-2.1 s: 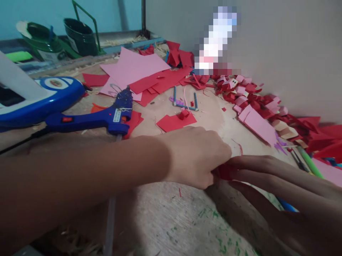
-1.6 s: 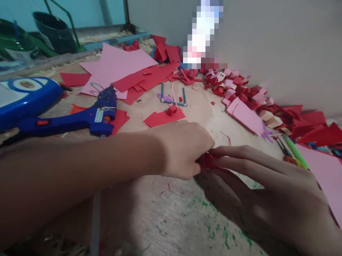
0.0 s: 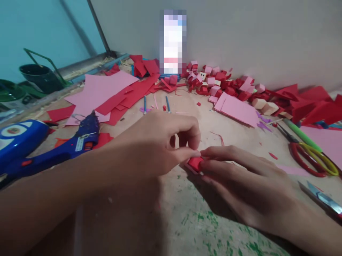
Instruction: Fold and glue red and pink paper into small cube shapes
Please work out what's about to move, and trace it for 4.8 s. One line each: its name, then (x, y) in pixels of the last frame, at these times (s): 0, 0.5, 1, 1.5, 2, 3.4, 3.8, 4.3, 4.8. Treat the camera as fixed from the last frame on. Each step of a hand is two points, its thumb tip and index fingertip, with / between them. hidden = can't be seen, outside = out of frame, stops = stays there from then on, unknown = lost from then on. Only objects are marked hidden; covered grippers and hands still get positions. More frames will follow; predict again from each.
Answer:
small pink and red paper cube: (194, 165) (193, 164) (196, 166) (196, 166) hidden (211, 138) (210, 139) (209, 140) (205, 136)
left hand: (192, 150)/(191, 154) (195, 142)/(189, 149) (197, 132)/(197, 141) (214, 159)/(229, 156) (217, 168)/(230, 161) (200, 143)/(208, 141) (202, 143)/(208, 144) (201, 148)/(206, 148) (186, 140)/(192, 142)
right hand: (209, 176)/(199, 172) (205, 179)/(192, 171) (216, 162)/(207, 157) (219, 149)/(218, 156) (222, 149)/(221, 155) (228, 134)/(223, 132) (225, 136)/(220, 133) (215, 142)/(215, 139) (214, 144)/(210, 135)

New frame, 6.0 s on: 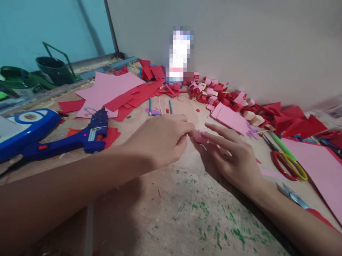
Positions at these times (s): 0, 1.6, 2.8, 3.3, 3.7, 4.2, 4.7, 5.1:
small pink and red paper cube: (200, 137) (202, 137) (202, 139) (202, 139) (206, 137) (216, 131) (215, 131) (210, 129)
left hand: (181, 136)/(191, 140) (181, 134)/(191, 139) (178, 123)/(191, 127) (223, 43)/(208, 63) (218, 145)/(213, 143) (231, 130)/(229, 128) (227, 138)/(228, 132) (213, 133)/(215, 117)
right hand: (213, 143)/(201, 134) (211, 144)/(200, 134) (213, 141)/(202, 135) (215, 142)/(206, 128) (204, 143)/(206, 118) (222, 135)/(218, 136) (223, 136)/(213, 131) (221, 133)/(213, 126)

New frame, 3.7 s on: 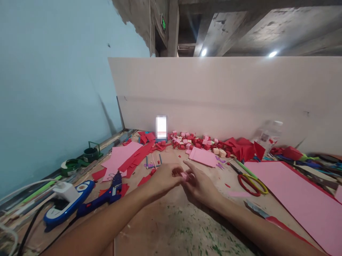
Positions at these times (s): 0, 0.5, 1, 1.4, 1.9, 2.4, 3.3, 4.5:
small red paper rectangle: (143, 181) (143, 181) (143, 181) (143, 181) (143, 181) (143, 181) (143, 181) (155, 183)
left hand: (188, 180)/(187, 179) (188, 170)/(191, 168) (189, 174)/(190, 170) (183, 173)/(185, 162) (184, 175)/(186, 173) (185, 176)/(185, 174) (154, 147)/(154, 148) (150, 193)/(151, 187)
right hand: (184, 181)/(182, 163) (186, 173)/(189, 174) (186, 173)/(186, 171) (187, 172)/(187, 168) (184, 179)/(187, 174) (183, 176)/(188, 178) (188, 176)/(186, 175) (189, 176)/(185, 177)

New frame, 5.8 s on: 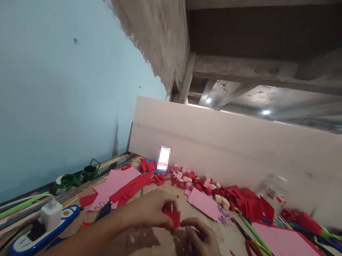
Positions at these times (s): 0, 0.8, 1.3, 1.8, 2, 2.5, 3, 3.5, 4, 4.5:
small red paper rectangle: (172, 219) (182, 228) (181, 226) (182, 228) (182, 227) (185, 225) (186, 227) (188, 229) (188, 230) (185, 226)
left hand: (170, 232)/(174, 225) (182, 222)/(179, 228) (186, 239)/(181, 242) (185, 233)/(184, 227) (185, 230)/(184, 221) (185, 229)/(186, 238) (181, 229)/(180, 244) (183, 229)/(181, 246) (180, 230)/(180, 249) (183, 224)/(185, 225)
right hand: (182, 223)/(180, 228) (184, 229)/(183, 241) (185, 228)/(182, 228) (185, 230)/(183, 231) (187, 224)/(185, 229) (187, 224)/(185, 233) (186, 222)/(185, 236) (185, 223)/(185, 236) (182, 227)/(181, 239) (187, 222)/(180, 235)

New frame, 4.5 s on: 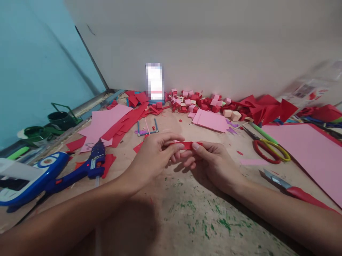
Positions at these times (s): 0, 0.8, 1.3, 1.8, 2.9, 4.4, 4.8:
left hand: (184, 145)/(187, 144) (185, 144)/(186, 143) (183, 143)/(185, 143) (185, 149)/(187, 149) (183, 143)/(182, 157) stops
right hand: (189, 142)/(181, 155) (190, 147)/(187, 142) (187, 145)/(185, 156) (191, 143)/(188, 152) (184, 152)/(183, 152) (186, 149)/(185, 156) (186, 149)/(185, 157)

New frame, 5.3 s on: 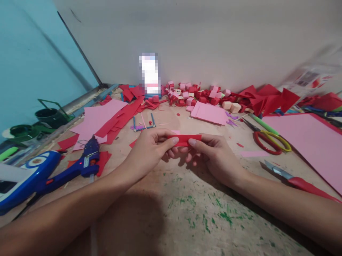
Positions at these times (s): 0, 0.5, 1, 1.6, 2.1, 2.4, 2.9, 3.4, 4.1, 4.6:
left hand: (181, 139)/(183, 147) (182, 136)/(184, 144) (181, 139)/(183, 139) (180, 138)/(180, 147) (182, 139)/(182, 148) (186, 143)/(184, 153) (184, 144)/(183, 154) (181, 140)/(182, 150) (183, 147)/(186, 146) (177, 144)/(184, 147)
right hand: (186, 140)/(183, 148) (185, 141)/(180, 137) (186, 138)/(179, 146) (184, 141)/(181, 145) (184, 139)/(181, 150) (184, 139)/(180, 150) (182, 144)/(181, 153) (184, 141)/(184, 151) (187, 139)/(185, 145) (188, 139)/(186, 145)

